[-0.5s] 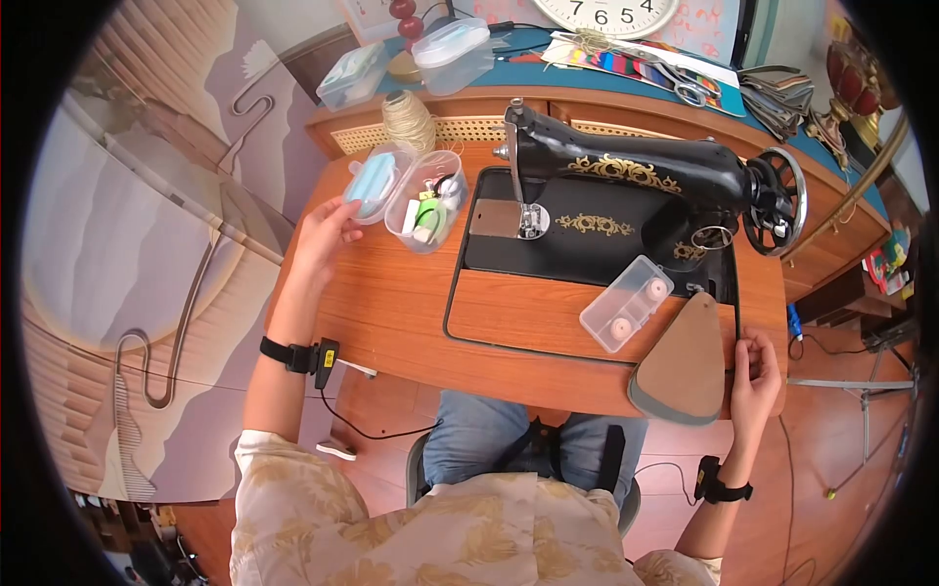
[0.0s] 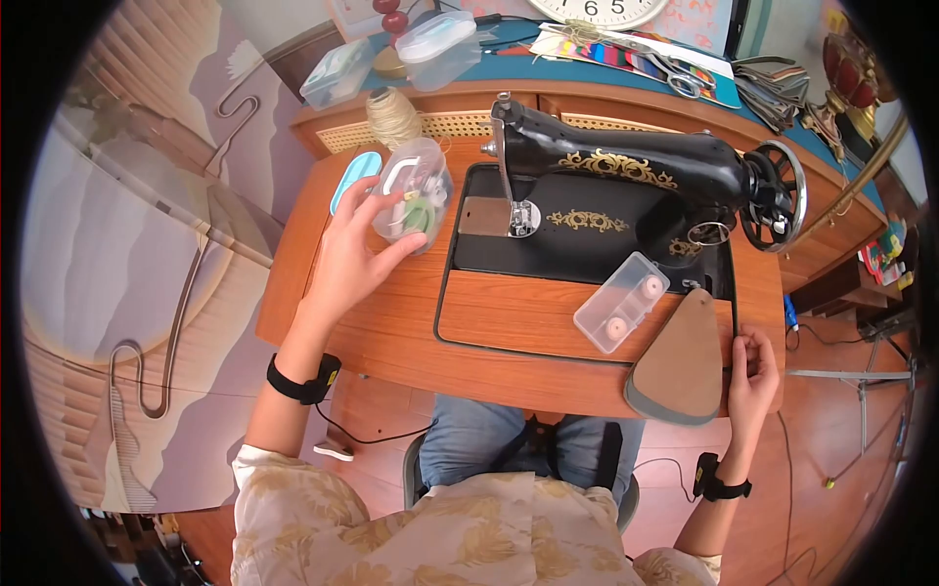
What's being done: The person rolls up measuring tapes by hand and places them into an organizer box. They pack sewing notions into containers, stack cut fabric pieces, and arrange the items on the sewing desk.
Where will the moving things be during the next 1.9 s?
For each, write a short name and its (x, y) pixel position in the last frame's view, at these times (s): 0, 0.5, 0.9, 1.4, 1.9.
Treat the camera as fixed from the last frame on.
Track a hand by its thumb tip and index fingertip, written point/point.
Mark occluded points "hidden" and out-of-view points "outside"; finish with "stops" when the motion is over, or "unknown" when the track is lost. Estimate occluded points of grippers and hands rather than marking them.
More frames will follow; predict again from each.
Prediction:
clear oval lidded notions container with white handle: (412, 196) (444, 255) (564, 281) (552, 302) (460, 282)
clear rectangular organizer box with rolled measuring tapes: (622, 302) (622, 302) (622, 302) (634, 310) (575, 320)
left hand: (418, 239)/(402, 197) (431, 299)/(413, 270) (537, 338)/(538, 303) (530, 362)/(533, 325) (464, 339)/(449, 300)
right hand: (739, 342)/(742, 331) (741, 344)/(744, 332) (742, 345)/(746, 333) (635, 361)/(647, 324) (608, 380)/(626, 325)

